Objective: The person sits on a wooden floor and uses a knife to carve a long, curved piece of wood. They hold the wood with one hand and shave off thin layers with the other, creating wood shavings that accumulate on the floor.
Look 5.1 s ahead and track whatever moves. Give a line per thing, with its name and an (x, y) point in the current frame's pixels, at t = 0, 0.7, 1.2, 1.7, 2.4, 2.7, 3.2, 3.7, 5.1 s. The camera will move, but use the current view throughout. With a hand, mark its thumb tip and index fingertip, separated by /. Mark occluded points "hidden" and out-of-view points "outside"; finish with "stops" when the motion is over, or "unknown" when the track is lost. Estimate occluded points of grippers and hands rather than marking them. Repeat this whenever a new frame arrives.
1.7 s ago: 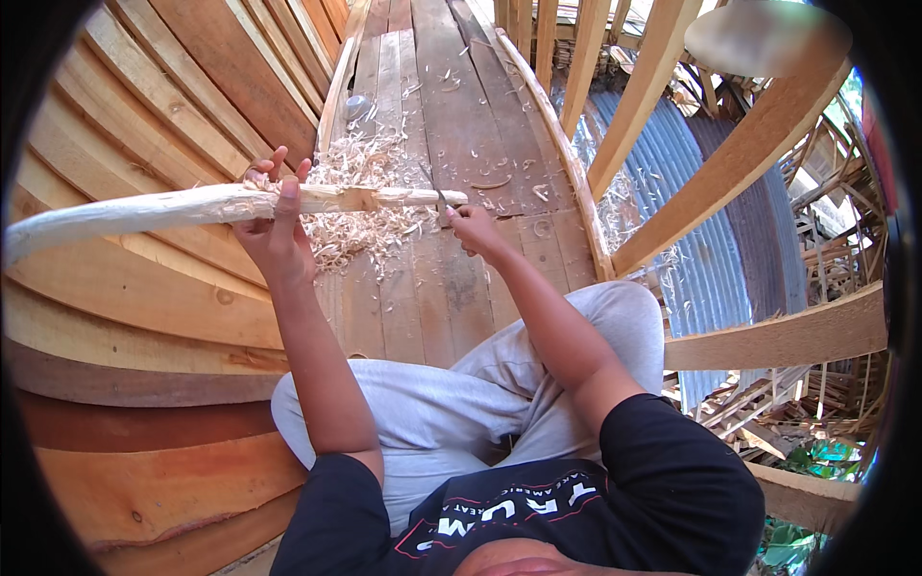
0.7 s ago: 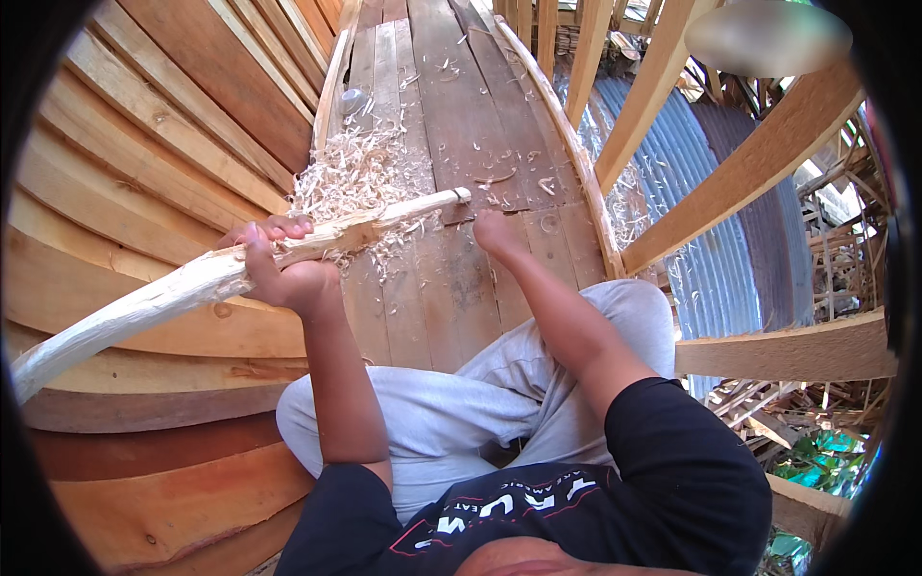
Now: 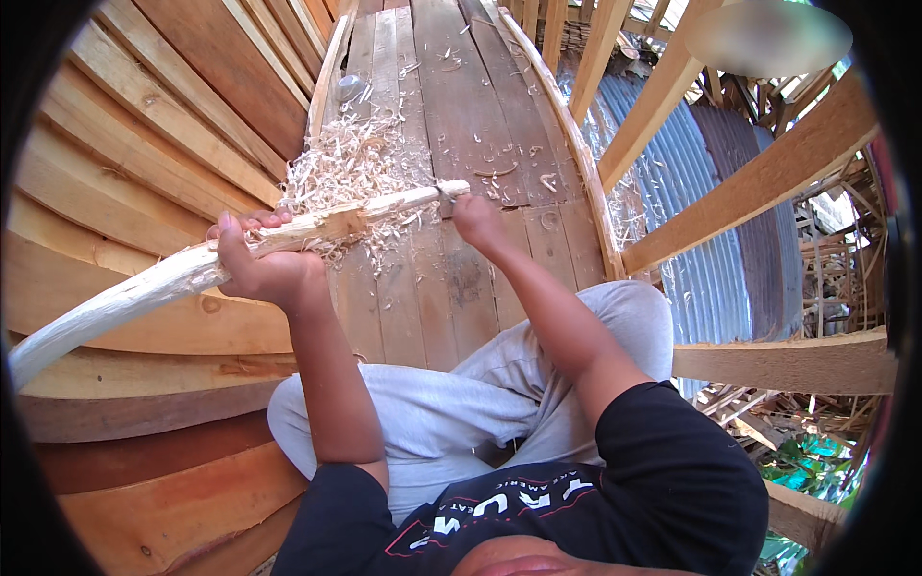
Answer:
long pale carved wooden stick: (216, 262) (228, 253) (221, 261) (225, 261) (225, 256) (222, 257) (226, 255) (220, 260) (238, 251)
metal carving knife with dark handle: (444, 197) (436, 194) (439, 192) (405, 195) (390, 203) (389, 201) (386, 201) (410, 194) (452, 195)
left hand: (228, 216)/(233, 230) (226, 210)/(236, 225) (219, 226)/(230, 235) (235, 222)/(241, 232) (209, 240)/(220, 241) (198, 247)/(207, 243) (218, 248)/(220, 236) (205, 241)/(213, 242) (213, 241)/(216, 229)
right hand: (465, 195)/(465, 217) (458, 196)/(458, 217) (458, 191)/(463, 220) (424, 196)/(429, 221) (410, 210)/(421, 232) (403, 212)/(414, 232) (395, 207)/(402, 225) (421, 202)/(432, 222) (458, 202)/(463, 221)

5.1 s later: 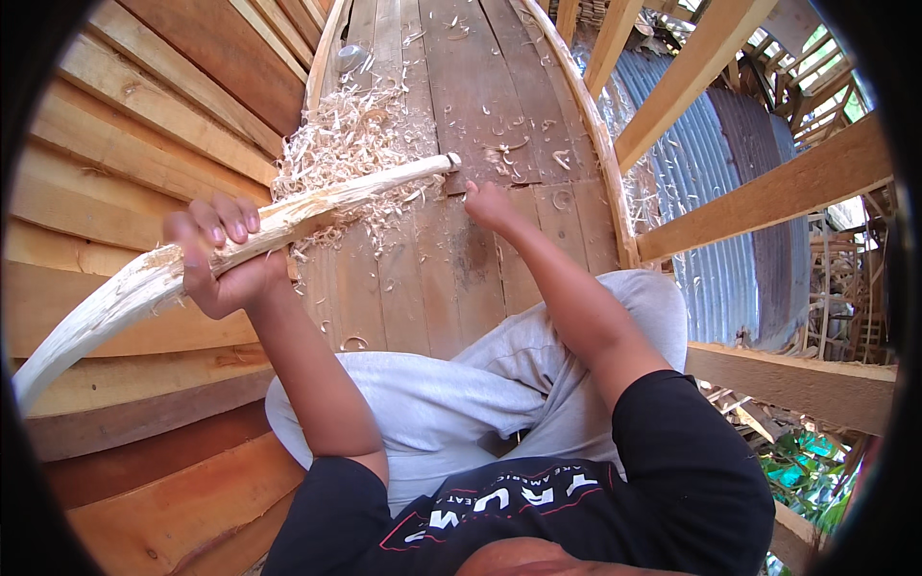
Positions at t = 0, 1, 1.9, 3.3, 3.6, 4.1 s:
metal carving knife with dark handle: (455, 171) (417, 172) (385, 178) (409, 172) (419, 169) (425, 168)
left hand: (188, 247)/(191, 233) (186, 245)/(194, 237) (191, 252)/(197, 243) (185, 239)/(200, 246) (181, 230)/(200, 242) (178, 231)/(196, 242)
right hand: (461, 179)/(467, 198) (429, 180)/(438, 201) (397, 182)/(404, 202) (425, 181)/(433, 199) (425, 177)/(434, 198) (437, 176)/(445, 198)

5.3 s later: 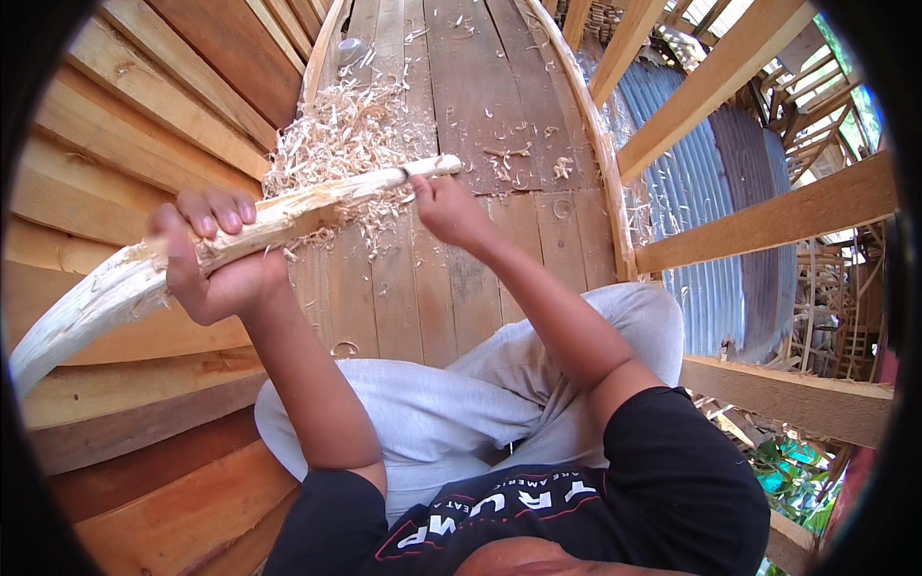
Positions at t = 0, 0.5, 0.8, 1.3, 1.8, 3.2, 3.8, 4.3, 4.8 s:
long pale carved wooden stick: (216, 248) (210, 252) (209, 267) (199, 234) (200, 249) (204, 254) (212, 242) (211, 248) (201, 246)
metal carving knife with dark handle: (408, 176) (450, 169) (408, 175) (411, 169) (391, 181) (385, 184) (422, 171) (395, 180) (441, 167)
left hand: (171, 239)/(184, 233) (188, 277)/(184, 236) (193, 297)/(185, 249) (187, 263)/(154, 200) (196, 219)/(199, 192) (200, 239)/(183, 223) (195, 234)/(181, 217) (194, 233)/(181, 225) (200, 229)/(186, 216)
right hand: (424, 184)/(431, 208) (459, 175)/(471, 208) (422, 183)/(436, 209) (426, 173)/(438, 197) (426, 162)/(429, 195) (425, 173)/(432, 202) (447, 172)/(446, 200) (434, 172)/(432, 198) (461, 164)/(460, 192)

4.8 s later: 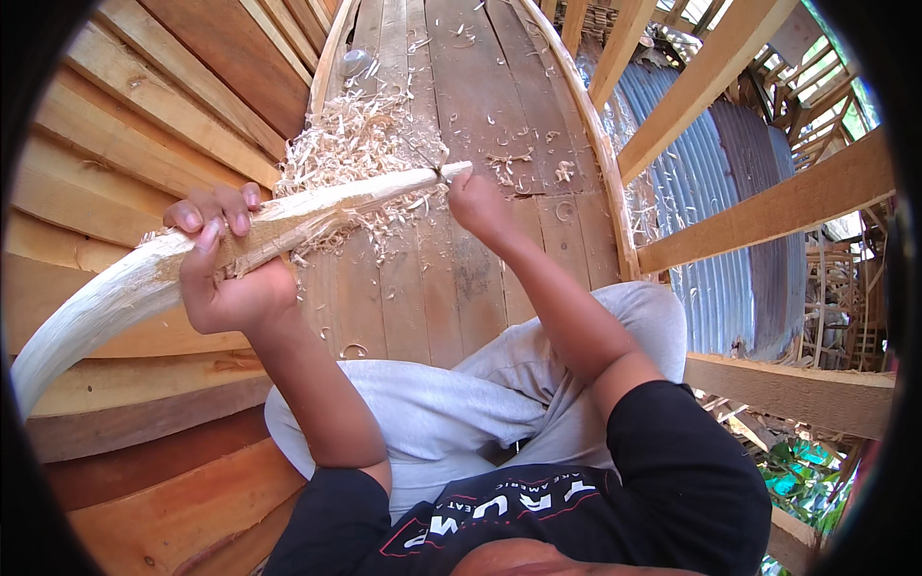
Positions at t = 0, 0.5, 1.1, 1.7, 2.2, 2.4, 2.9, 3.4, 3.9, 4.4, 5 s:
long pale carved wooden stick: (209, 253) (201, 253) (196, 254) (198, 253) (153, 289) (149, 289) (159, 307) (167, 302) (160, 313) (154, 273) (171, 330)
metal carving knife with dark handle: (439, 174) (425, 179) (453, 178) (450, 178) (447, 198) (450, 209) (458, 211) (458, 214) (453, 212) (448, 182) (451, 193)
left hand: (208, 239)/(195, 227) (215, 240)/(198, 222) (217, 241)/(199, 220) (225, 227)/(207, 206) (226, 253)/(195, 225) (237, 272)/(199, 233) (253, 289)/(221, 270) (263, 290)/(235, 278) (237, 289)/(213, 272) (210, 248)/(188, 213) (230, 300)/(203, 261)
right hand: (458, 171)/(459, 198) (455, 169)/(456, 194) (475, 176)/(476, 196) (470, 173)/(469, 200) (458, 195)/(459, 217) (461, 206)/(466, 221) (463, 215)/(470, 216) (457, 224)/(462, 216) (453, 220)/(461, 216) (459, 195)/(460, 198) (457, 191)/(455, 208)

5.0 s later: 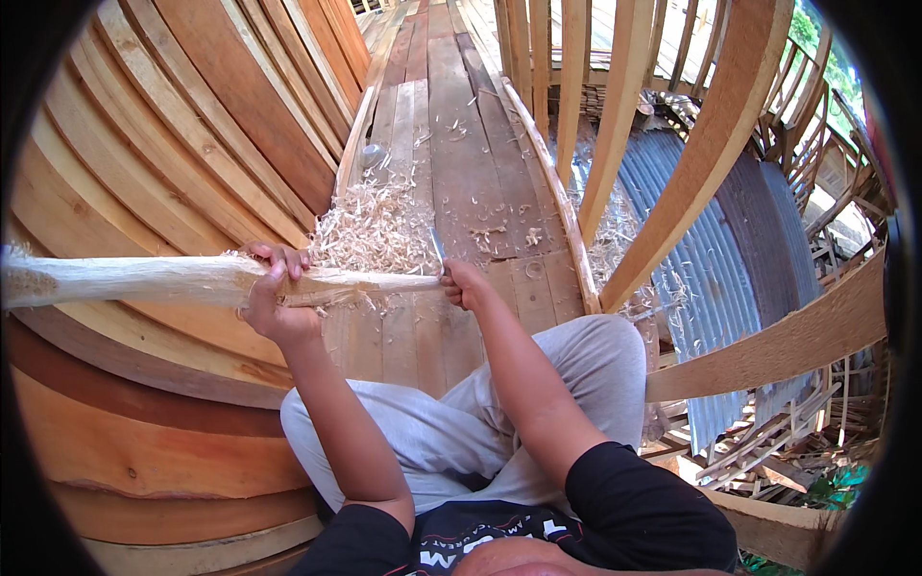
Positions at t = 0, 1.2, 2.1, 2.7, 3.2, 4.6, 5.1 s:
long pale carved wooden stick: (238, 281) (250, 279) (229, 290) (214, 323) (204, 329) stops
metal carving knife with dark handle: (441, 259) (518, 211) (456, 252) (458, 261) (532, 255) (538, 248) (532, 265)
left hand: (274, 271)/(264, 252) (293, 269)/(282, 248) (271, 299)/(266, 264) (238, 334)/(229, 287) (209, 339)/(198, 297) (197, 346)/(186, 300) (200, 342)/(190, 294)
right hand: (446, 258)/(444, 271) (511, 213)/(505, 223) (460, 259)/(468, 270) (463, 273)/(471, 266) (524, 269)/(533, 267) (509, 270)/(526, 263) (487, 303)/(490, 299)

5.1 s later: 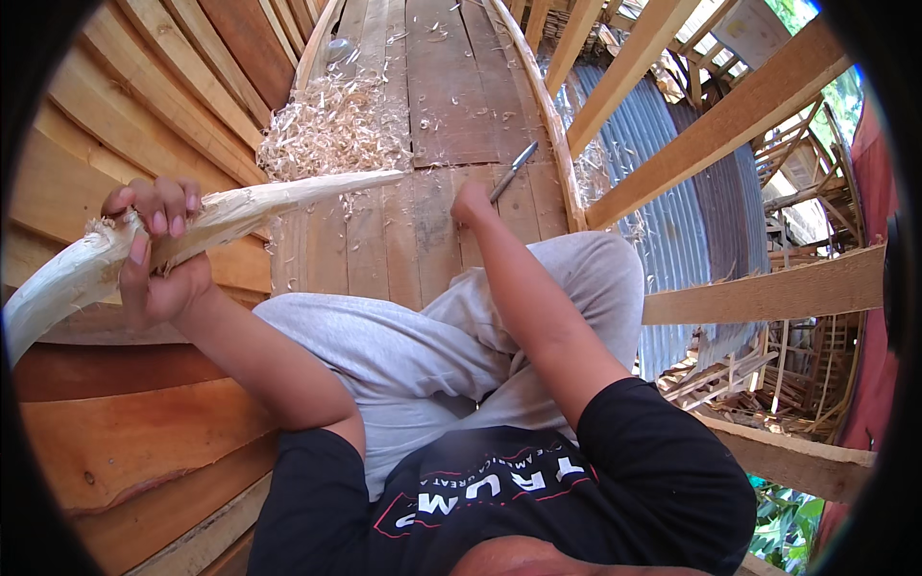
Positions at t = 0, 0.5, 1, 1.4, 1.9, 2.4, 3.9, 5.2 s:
long pale carved wooden stick: (137, 249) (142, 232) (142, 237) (138, 227) (125, 248) (118, 246) (352, 210) (186, 224)
left hand: (136, 260)/(123, 189) (140, 249)/(131, 180) (134, 255)/(124, 193) (140, 237)/(130, 179) (126, 268)/(111, 209) (131, 256)/(116, 195) (228, 147)/(233, 97) (150, 237)/(144, 193)
right hand: (460, 210)/(462, 206) (452, 194)/(459, 188) (442, 172)/(439, 167) (446, 166)/(443, 165) (358, 180)/(369, 140) (380, 163)/(375, 151) unknown

